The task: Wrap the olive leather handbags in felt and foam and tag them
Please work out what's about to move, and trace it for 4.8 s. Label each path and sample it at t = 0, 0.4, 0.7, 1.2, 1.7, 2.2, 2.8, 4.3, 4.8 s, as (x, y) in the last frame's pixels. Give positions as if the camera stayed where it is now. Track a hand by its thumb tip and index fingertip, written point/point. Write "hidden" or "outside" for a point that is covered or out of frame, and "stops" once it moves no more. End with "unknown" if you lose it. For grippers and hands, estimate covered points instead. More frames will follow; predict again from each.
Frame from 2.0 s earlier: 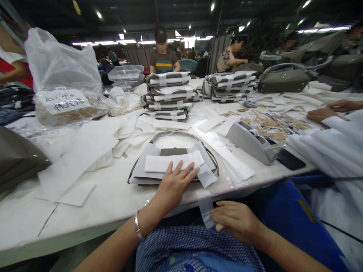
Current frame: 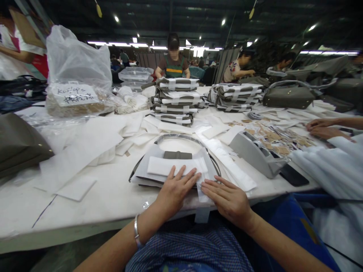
thin white wrapping strip: (202, 185) (203, 185) (203, 183) (203, 175) (205, 212) (213, 226) (204, 175) (201, 170) (202, 170)
left hand: (182, 188)/(200, 175) (183, 188)/(201, 175) (198, 189)/(201, 174) (195, 185)/(201, 173) (196, 184)/(201, 173) (195, 184)/(201, 174) (195, 184)/(199, 177) (189, 182)/(200, 173) (190, 183)/(200, 173)
right hand: (215, 195)/(200, 191) (213, 199)/(201, 194) (210, 197)/(200, 191) (212, 187)/(203, 178) (222, 211)/(206, 205) (217, 217)/(204, 214) (208, 170)/(199, 170) (259, 142)/(266, 147) (292, 143)/(295, 153)

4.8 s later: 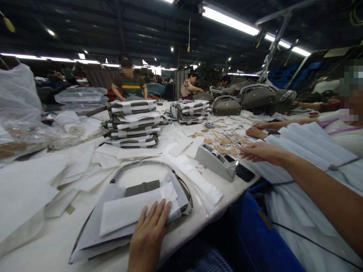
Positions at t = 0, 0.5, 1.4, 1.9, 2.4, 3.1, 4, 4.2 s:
olive handbag wrapped in felt and foam: (138, 209) (138, 209) (138, 209) (138, 209) (138, 209) (138, 209) (147, 196) (149, 196)
thin white wrapping strip: (171, 199) (171, 199) (171, 206) (168, 205) (165, 202) (169, 201) (171, 187) (172, 187)
left hand: (159, 222)/(169, 204) (160, 222)/(169, 204) (164, 220)/(169, 205) (163, 219)/(168, 205) (162, 220)/(168, 205) (164, 220)/(169, 205) (131, 234)/(142, 208) (123, 234)/(133, 212)
right hand: (235, 151)/(238, 157) (237, 170)/(242, 176) (169, 195)/(169, 197) (167, 194)/(166, 192) (163, 186)/(163, 178) (161, 191)/(162, 184) (182, 201)/(166, 195) (176, 208)/(169, 205)

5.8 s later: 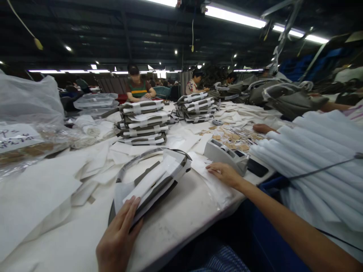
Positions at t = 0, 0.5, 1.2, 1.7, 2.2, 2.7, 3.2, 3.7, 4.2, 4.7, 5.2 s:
olive handbag wrapped in felt and foam: (152, 183) (151, 179) (172, 175) (177, 195) (175, 195) (178, 192) (178, 193) (178, 193) (176, 193) (176, 194) (178, 192)
thin white wrapping strip: (172, 165) (167, 161) (194, 166) (194, 171) (193, 176) (192, 180) (195, 183) stops
thin white wrapping strip: (205, 170) (193, 215) (167, 239) (160, 184) (151, 182) (143, 198) (149, 219) (152, 214) (148, 166) (139, 177) (157, 232)
left hand: (138, 216)/(136, 199) (133, 214)/(127, 199) (151, 213)/(156, 201) (160, 228)/(169, 215) (161, 227)/(169, 217) (161, 225)/(168, 214) (163, 224)/(166, 214) (164, 228)/(161, 211) (161, 227)/(164, 217) (161, 228)/(164, 219) (150, 232)/(156, 216)
right hand: (209, 170)/(205, 171) (190, 205)/(185, 203) (159, 229)/(154, 222) (157, 178)/(160, 181) (143, 171)/(145, 174) (146, 198)/(144, 193) (158, 221)/(149, 231) (166, 216)/(156, 223) (147, 152)/(150, 153) (139, 170)/(141, 171) (172, 239)/(160, 249)

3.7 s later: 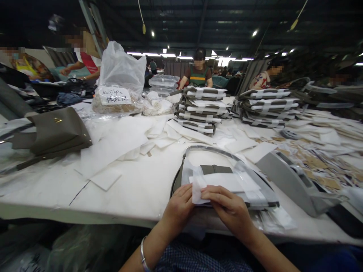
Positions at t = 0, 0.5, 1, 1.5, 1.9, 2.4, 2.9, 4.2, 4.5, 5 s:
thin white wrapping strip: (199, 189) (202, 149) (199, 154) (198, 205) (198, 212) (196, 234) (202, 245) (201, 220) (200, 231) (202, 245)
left hand: (202, 206)/(203, 191) (198, 203)/(204, 198) (200, 204)/(204, 198) (190, 201)/(199, 192) (184, 206)/(205, 194) (187, 206)/(205, 195) (187, 204)/(205, 195) (196, 208)/(206, 195) stops
right hand: (210, 198)/(201, 197) (207, 136)/(207, 138) (204, 147)/(203, 149) (211, 219)/(200, 218) (213, 249)/(198, 241) (204, 242)/(193, 238) (217, 262)/(202, 256) (211, 206)/(204, 201) (219, 244)/(203, 235) (211, 269)/(197, 256)

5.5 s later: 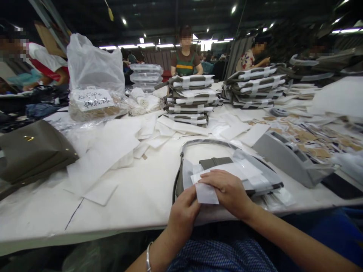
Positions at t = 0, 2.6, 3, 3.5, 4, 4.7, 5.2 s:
olive handbag wrapped in felt and foam: (226, 174) (221, 176) (219, 176) stops
thin white wrapping strip: (255, 176) (256, 175) (254, 174) (250, 179) (244, 176) hidden hidden
left hand: (201, 202)/(207, 190) (191, 200)/(205, 187) (189, 201)/(204, 186) (196, 198)/(204, 187) (197, 197)/(203, 186) (196, 196)/(203, 186) (191, 199)/(203, 186)

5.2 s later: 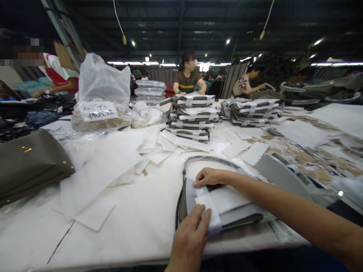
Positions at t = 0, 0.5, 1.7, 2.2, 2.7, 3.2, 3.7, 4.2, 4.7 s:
olive handbag wrapped in felt and foam: (224, 201) (230, 203) hidden hidden hidden (270, 207) (285, 209) (256, 195) (238, 197)
coiled olive strap in white wrap: (274, 132) (274, 132) (274, 132) (270, 129) (266, 115) (243, 167) (260, 154) (252, 124) (225, 148)
right hand: (193, 187)/(201, 188) (239, 178)/(233, 173) unknown

